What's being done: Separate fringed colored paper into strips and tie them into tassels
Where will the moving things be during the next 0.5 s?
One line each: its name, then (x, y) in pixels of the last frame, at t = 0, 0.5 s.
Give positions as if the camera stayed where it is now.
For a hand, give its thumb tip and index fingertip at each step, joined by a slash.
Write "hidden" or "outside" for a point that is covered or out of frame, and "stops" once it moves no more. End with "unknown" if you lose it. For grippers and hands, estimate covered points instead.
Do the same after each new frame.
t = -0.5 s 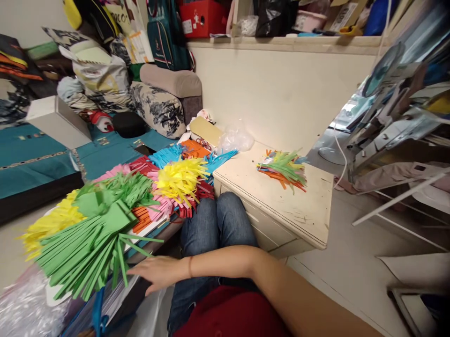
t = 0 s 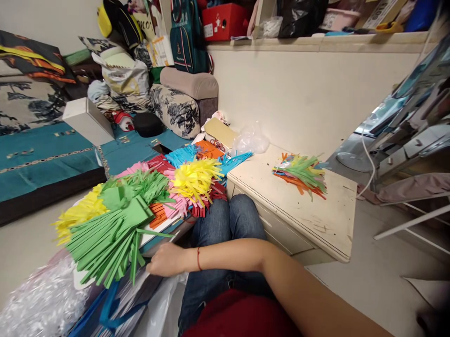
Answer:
right hand: (155, 266)/(159, 270) (256, 215)/(251, 208)

